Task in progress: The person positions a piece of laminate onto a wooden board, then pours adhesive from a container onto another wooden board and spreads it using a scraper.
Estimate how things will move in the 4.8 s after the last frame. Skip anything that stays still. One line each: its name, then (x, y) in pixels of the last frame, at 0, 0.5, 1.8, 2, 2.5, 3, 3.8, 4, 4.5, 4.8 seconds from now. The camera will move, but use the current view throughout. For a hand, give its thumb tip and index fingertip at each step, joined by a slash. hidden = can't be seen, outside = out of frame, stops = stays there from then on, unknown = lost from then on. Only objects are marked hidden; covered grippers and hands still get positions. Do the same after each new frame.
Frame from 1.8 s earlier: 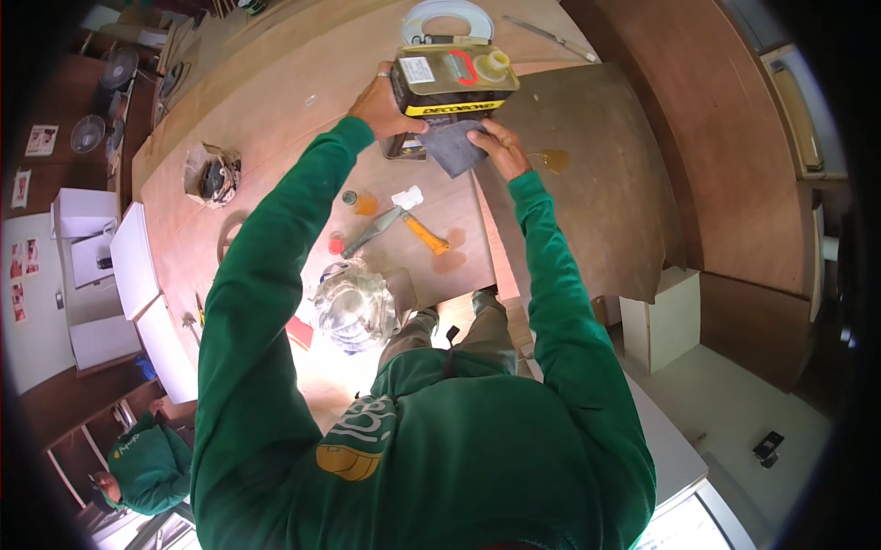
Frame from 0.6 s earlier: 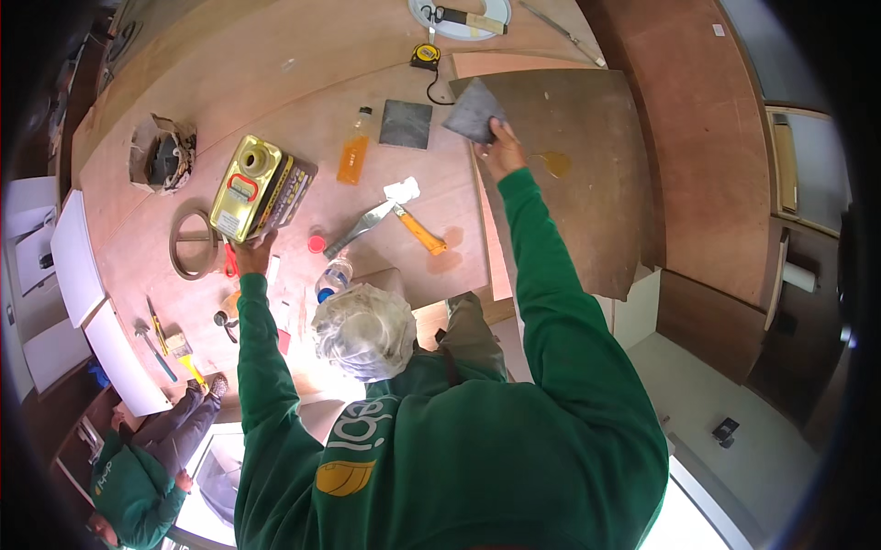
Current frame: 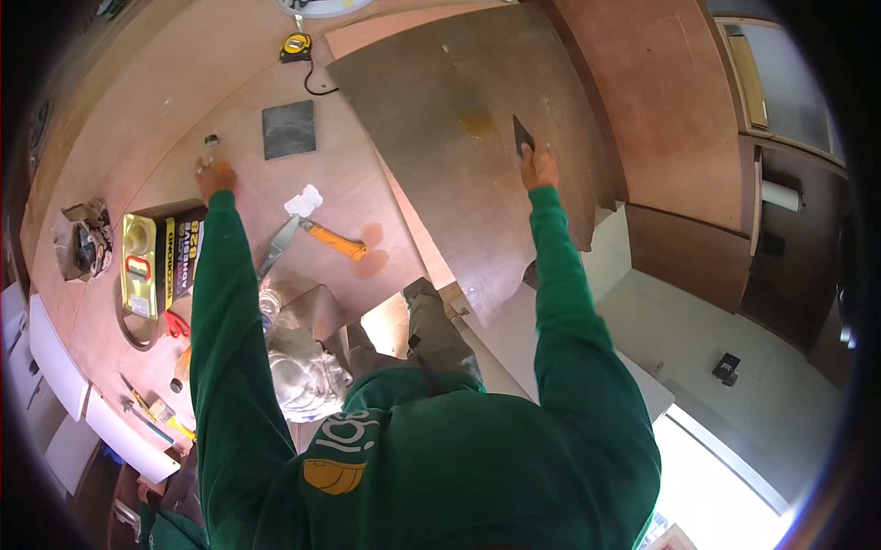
square dark metal scraper: (523, 135) (483, 140) (515, 60) (532, 49) (523, 50) (519, 34) (521, 34) (510, 12) (525, 35) (495, 67)
orange-liquid bottle with dark cap: (212, 165) (223, 165) (230, 190) stops
left hand: (230, 162)/(214, 157) (233, 163)/(203, 161) (288, 168)/(284, 159) (281, 168)/(279, 162) (286, 170)/(281, 168) (286, 174)/(282, 172) (289, 170)/(284, 168) (287, 170)/(283, 167) (286, 172)/(281, 169) (281, 175)/(275, 172)
right hand: (524, 149)/(530, 136) (508, 157)/(497, 144) (514, 58)/(524, 59) (532, 47)/(543, 49) (523, 52)/(533, 52) (521, 34)/(530, 38) (521, 25)/(531, 29) (513, 10)/(525, 14) (526, 39)/(526, 36) (510, 66)/(506, 58)

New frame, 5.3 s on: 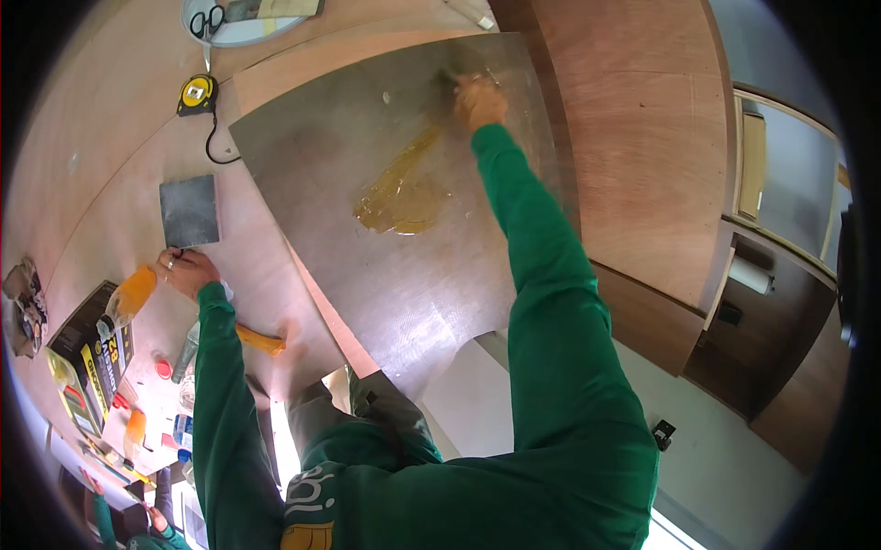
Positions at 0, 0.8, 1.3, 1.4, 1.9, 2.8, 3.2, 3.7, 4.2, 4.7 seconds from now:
square dark metal scraper: (452, 84) (457, 55) (496, 140) (495, 148) (476, 221) (480, 323) (465, 328) (532, 159) (494, 108) (457, 41)
brown laminate sheet: (410, 201) (410, 201) (410, 201) (410, 201) (410, 201) (406, 199) (403, 190) (392, 191) stops
left hand: (182, 252)/(176, 250) (182, 251)/(177, 250) (180, 250)/(175, 249) (180, 250)/(174, 249) (183, 246)/(178, 247) (247, 160)/(234, 146) (234, 136)/(223, 125) (234, 217)/(232, 203) (249, 227)/(248, 214) (251, 227)/(249, 216)
right hand: (460, 91)/(458, 81) (486, 62)/(467, 51) (519, 154)/(498, 137) (520, 172)/(502, 152) (484, 247)/(481, 229) (494, 334)/(491, 322) (482, 334)/(480, 321) (536, 162)/(544, 166) (511, 94)/(515, 101) (463, 15)/(472, 22)

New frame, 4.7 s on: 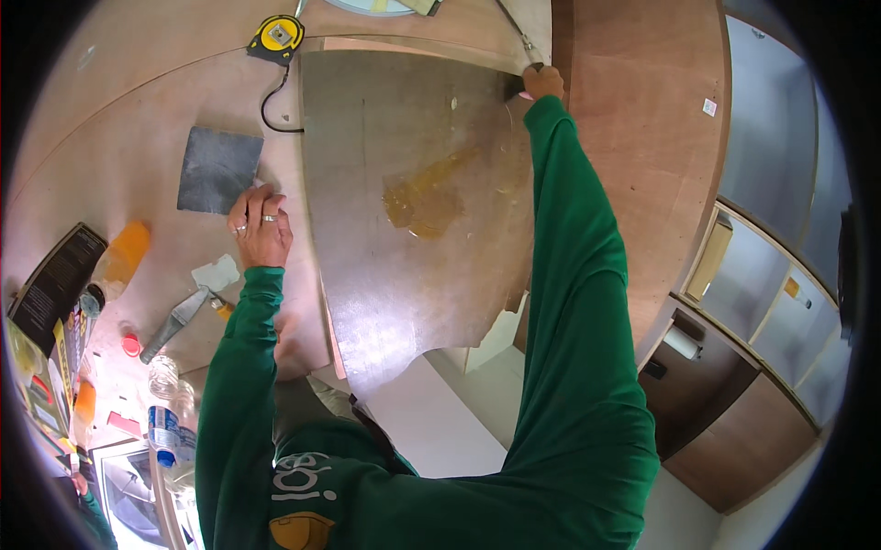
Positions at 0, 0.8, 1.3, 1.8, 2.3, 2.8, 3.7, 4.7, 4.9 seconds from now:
square dark metal scraper: (513, 88) (505, 98) (525, 124) (512, 162) (502, 81) (505, 109) (466, 117) (469, 151) (447, 108)
right hand: (532, 69)/(533, 76) (519, 86)/(520, 90) (531, 123)/(541, 122) (518, 162)/(525, 159) (513, 64)/(516, 68) (513, 92)/(518, 96) (487, 139)/(470, 122) (476, 147)/(482, 154) (466, 83)/(464, 92)

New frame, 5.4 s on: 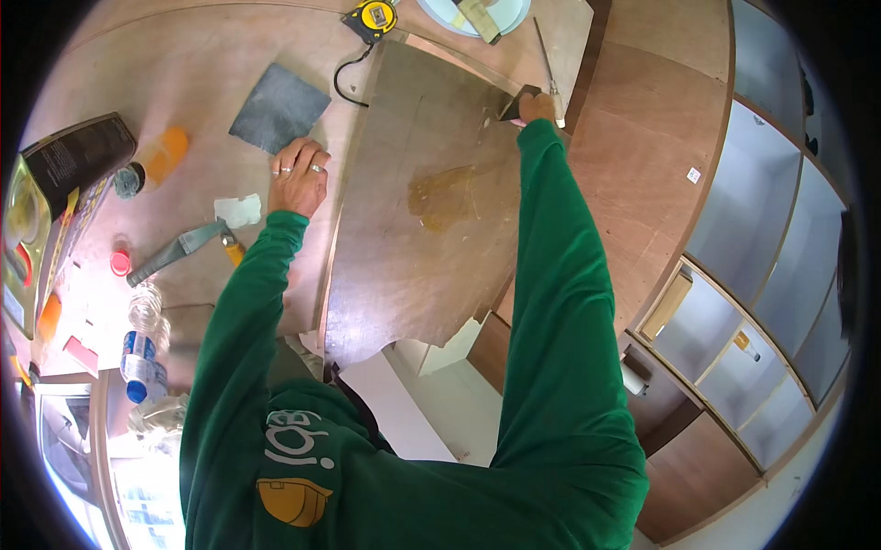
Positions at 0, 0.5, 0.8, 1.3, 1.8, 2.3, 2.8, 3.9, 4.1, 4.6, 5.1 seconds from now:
square dark metal scraper: (518, 104) (503, 134) (518, 147) (513, 95) (510, 123) (506, 91) (508, 92) (501, 121) (507, 94) (492, 83) (483, 110)
left hand: (318, 170)/(326, 157) (353, 149)/(357, 128) (373, 109)/(368, 95) (361, 119)/(364, 103) stops
right hand: (523, 89)/(524, 95) (514, 131)/(515, 130) (527, 149)/(532, 146) (518, 107)/(516, 93) (517, 138)/(512, 120) (513, 111)/(510, 90) (516, 111)/(513, 87) (510, 138)/(509, 122) (514, 107)/(510, 89) (501, 100)/(498, 75) (492, 135)/(486, 108)

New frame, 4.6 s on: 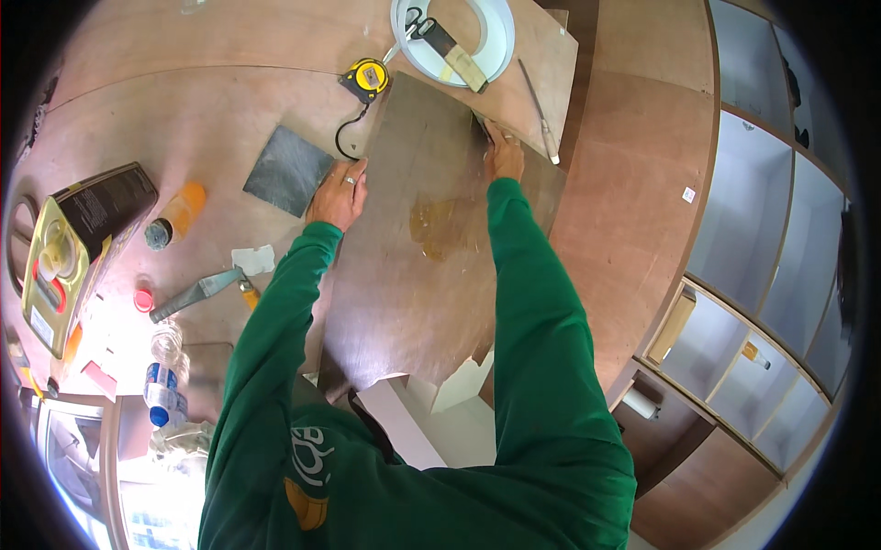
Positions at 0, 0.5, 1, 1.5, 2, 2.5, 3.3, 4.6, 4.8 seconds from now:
square dark metal scraper: (482, 129) (475, 156) (465, 199) (462, 122) (460, 122) (445, 211) (439, 110) (419, 96) (418, 108)
right hand: (491, 145)/(487, 122) (486, 180)/(478, 155) (485, 214)/(475, 190) (475, 139)/(469, 115) (471, 140)/(466, 114) (459, 231)/(446, 209) (451, 129)/(447, 103) (432, 117)/(427, 91) (434, 129)/(425, 105)

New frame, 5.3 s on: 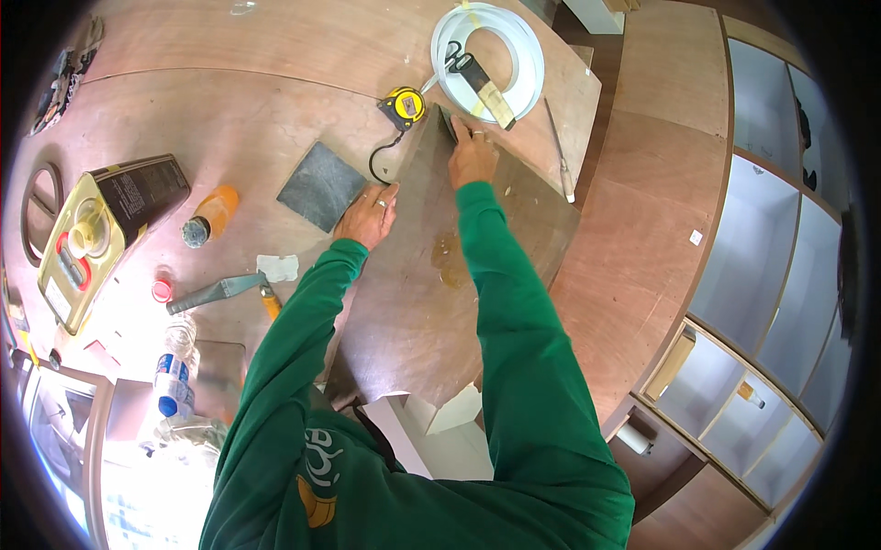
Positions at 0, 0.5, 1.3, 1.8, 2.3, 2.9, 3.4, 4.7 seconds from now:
square dark metal scraper: (447, 125) (440, 122) (441, 128) (441, 169) (413, 172) (494, 228) (444, 189) (405, 241)
left hand: (391, 203)/(395, 187) (390, 204)/(395, 187) (391, 203)/(394, 187) (390, 203)/(393, 188) (385, 202)/(387, 189) (375, 206)/(377, 195) (298, 326)/(301, 318) (261, 317)/(265, 308)
right hand: (460, 145)/(455, 120) (454, 143)/(449, 118) (450, 149)/(448, 128) (463, 186)/(455, 167) (423, 187)/(420, 166) (489, 237)/(498, 225) (445, 202)/(453, 184) (413, 251)/(409, 231)

